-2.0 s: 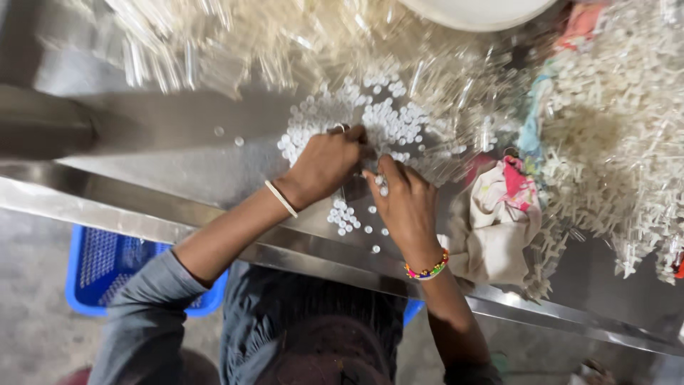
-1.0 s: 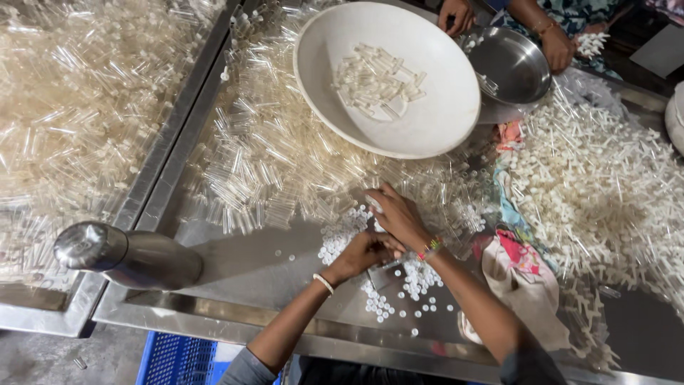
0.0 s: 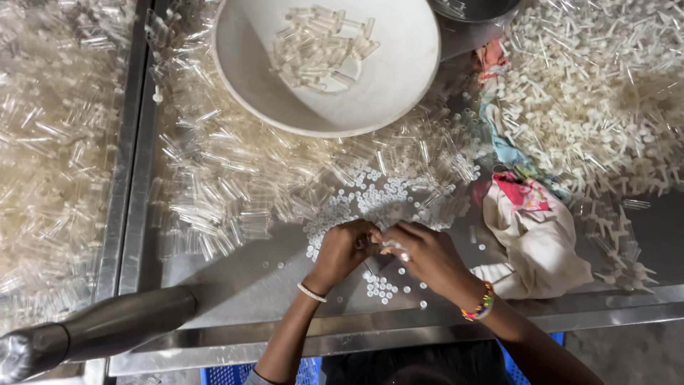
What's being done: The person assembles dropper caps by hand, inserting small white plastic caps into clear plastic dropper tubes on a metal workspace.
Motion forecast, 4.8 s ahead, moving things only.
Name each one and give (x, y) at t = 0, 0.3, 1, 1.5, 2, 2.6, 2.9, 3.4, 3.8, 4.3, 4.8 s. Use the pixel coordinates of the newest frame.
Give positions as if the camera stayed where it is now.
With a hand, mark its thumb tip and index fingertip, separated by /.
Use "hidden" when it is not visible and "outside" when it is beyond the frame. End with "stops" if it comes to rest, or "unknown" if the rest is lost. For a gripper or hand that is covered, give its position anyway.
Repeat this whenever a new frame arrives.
bunch of clear tubes with white caps: (395, 250) (384, 251) (391, 247) (428, 190) (433, 229) (406, 236) (448, 198) (432, 234) (419, 245) (399, 238) (433, 216)
left hand: (379, 248)/(376, 233) (364, 236)/(367, 222) (354, 212)/(353, 207) (375, 222)/(381, 210) (388, 234)/(387, 225) (360, 218)/(369, 201) (364, 215)/(363, 210) (393, 232)/(396, 221) (385, 230)/(385, 221) (367, 223)/(375, 207) (366, 214)/(366, 209)
right hand: (397, 251)/(388, 236) (397, 253)/(375, 235) (384, 244)/(384, 238) (425, 191)/(419, 177) (403, 231)/(405, 218) (385, 237)/(385, 229) (426, 198)/(435, 191) (419, 228)/(414, 219) (399, 237)/(398, 228) (384, 234)/(387, 229) (417, 216)/(424, 211)

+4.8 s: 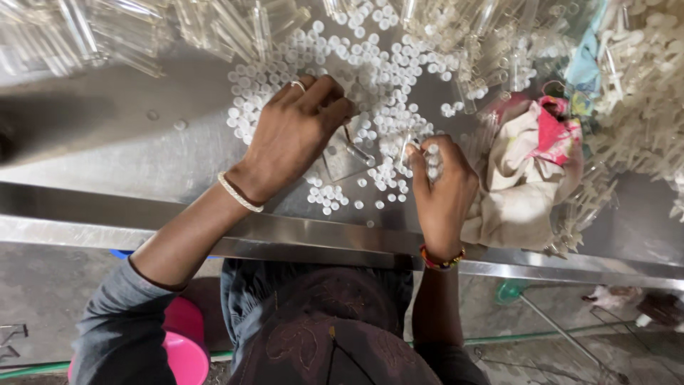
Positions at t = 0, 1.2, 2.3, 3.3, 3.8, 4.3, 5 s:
bunch of clear tubes with white caps: (432, 161) (423, 216) (380, 187) outside hidden hidden hidden
pile of small white caps: (347, 86) (347, 86) (347, 86) (347, 86) (347, 86) (347, 113) (381, 112)
left hand: (340, 120)/(343, 112) (365, 168)/(372, 157) (357, 138)/(364, 125) (346, 139)/(351, 130) (306, 185)/(299, 122) (303, 163)/(244, 72) (375, 104)/(370, 26)
right hand: (409, 151)/(421, 149) (395, 181)/(412, 177) (362, 165)/(382, 167) outside (385, 200)/(432, 160) (394, 167)/(430, 124) (407, 132)/(422, 92)

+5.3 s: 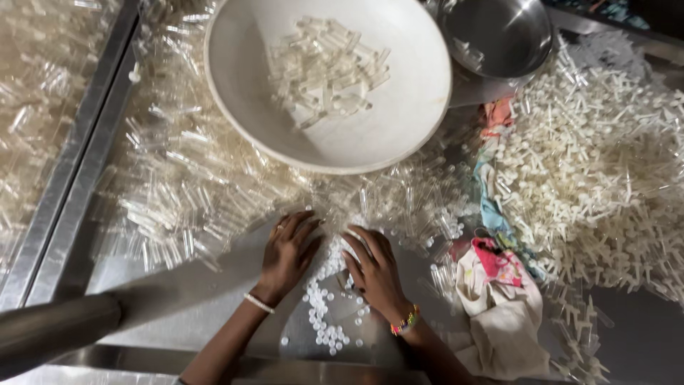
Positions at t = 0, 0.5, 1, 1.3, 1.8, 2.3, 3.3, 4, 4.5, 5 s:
bunch of clear tubes with white caps: hidden hidden (368, 265) (367, 270) (365, 278) (356, 262) (339, 233) (360, 297) (370, 304) (337, 245)
pile of small white caps: (333, 257) (330, 249) (317, 238) stops
left hand: (317, 240)/(317, 219) (311, 246)/(315, 234) (309, 246)/(313, 238) (334, 280)/(339, 270) (332, 291)/(334, 280) (244, 283)/(244, 270) (336, 280)/(340, 273) (334, 286)/(339, 264) (323, 273)/(334, 259) (341, 289)/(347, 281)
right hand: (345, 251)/(347, 231) (335, 235)/(325, 215) (356, 259)/(356, 246) (352, 269)/(348, 247) (352, 273)/(360, 272) (316, 278)/(326, 275) (330, 231)/(336, 223) (351, 299)/(355, 291) (356, 298)/(363, 293) (349, 251)/(336, 230)

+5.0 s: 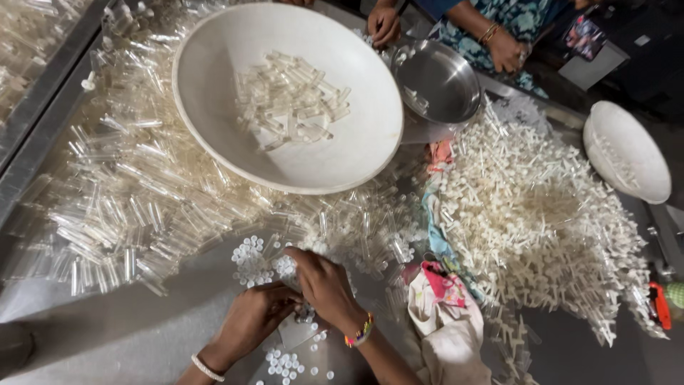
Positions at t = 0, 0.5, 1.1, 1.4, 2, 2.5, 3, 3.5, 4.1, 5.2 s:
bunch of clear tubes with white caps: (291, 263) (312, 289) (339, 322) (327, 320) (302, 316) (267, 251) (312, 324) (291, 317) (325, 270) (312, 303)
left hand: (293, 306)/(299, 299) (296, 324)/(302, 316) (298, 316)/(299, 304) (289, 313)/(290, 296) (263, 296)/(266, 287) (272, 305)/(280, 291) (283, 319)/(281, 306) (257, 284)/(266, 271) (267, 284)/(265, 282) (261, 247)/(260, 239)
right hand: (302, 269)/(291, 249) (282, 269)/(265, 251) (321, 314)/(327, 316) (297, 317)/(298, 306) (274, 308)/(289, 311) (263, 256)/(264, 243) (295, 309)/(302, 313) (278, 307)/(286, 308) (320, 262)/(319, 249) (279, 297)/(291, 285)

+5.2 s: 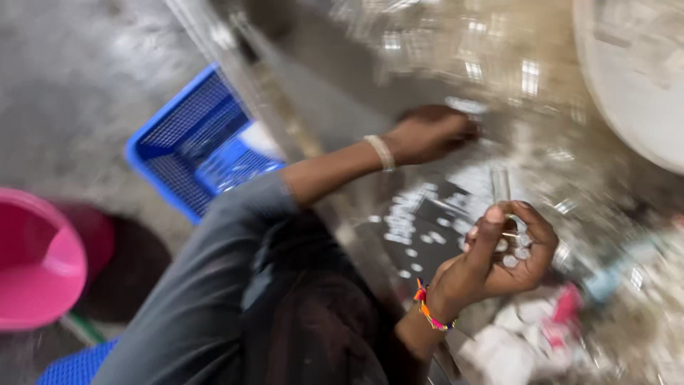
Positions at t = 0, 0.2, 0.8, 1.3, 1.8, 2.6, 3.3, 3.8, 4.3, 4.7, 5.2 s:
bunch of clear tubes with white caps: (511, 246) (383, 215) hidden hidden hidden hidden (492, 262) (481, 245) (470, 227) (479, 235) (478, 229)
left hand: (464, 143)/(469, 135) (469, 132)/(474, 127) (439, 137)/(454, 132) (447, 153)/(454, 150) (430, 184)/(442, 179) (417, 243)/(428, 239) (422, 205)/(435, 206) (435, 141)/(441, 137) (448, 185)/(459, 185) (445, 204)/(453, 189) (450, 172)/(470, 162)
right hand: (483, 209)/(505, 210) (355, 191)/(379, 175) (408, 354)/(410, 354) (456, 303)/(458, 305) (454, 305)/(455, 307) (442, 295)/(443, 295) (485, 243)/(491, 238) (475, 161)/(479, 135) (460, 206)/(467, 205) (470, 212)/(477, 220) (441, 212)/(448, 199)

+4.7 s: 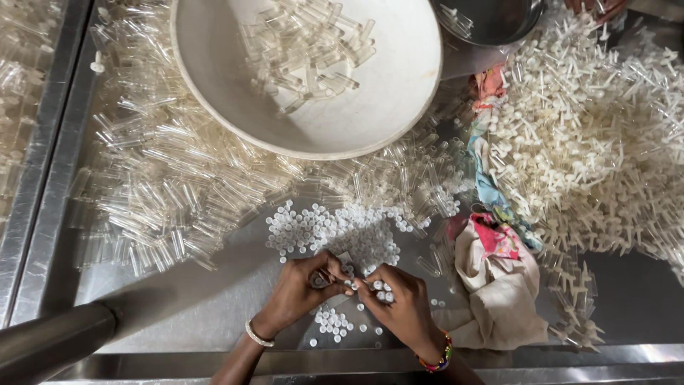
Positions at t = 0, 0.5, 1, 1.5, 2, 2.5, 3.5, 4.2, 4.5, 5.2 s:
bunch of clear tubes with white caps: (383, 291) (381, 285) (379, 279) (377, 273) (368, 218) (367, 242) (385, 260) (386, 303) (390, 294) (361, 270)
left hand: (346, 291)/(340, 276) (327, 268)/(331, 249) (322, 250)/(326, 243) (327, 247)/(325, 245) (342, 270)/(349, 262) (337, 279)/(341, 274) (319, 249)/(323, 244) (350, 296)/(354, 281) (354, 297)/(350, 282) (311, 259)/(327, 224)
right hand: (360, 284)/(371, 282) (358, 288)/(351, 276) (339, 275)/(347, 267) (349, 276)/(351, 265) (350, 220)/(358, 213) (348, 243)/(350, 231) (363, 250)/(368, 243) (365, 296)/(367, 281) (371, 292)/(375, 288) (335, 252)/(350, 257)

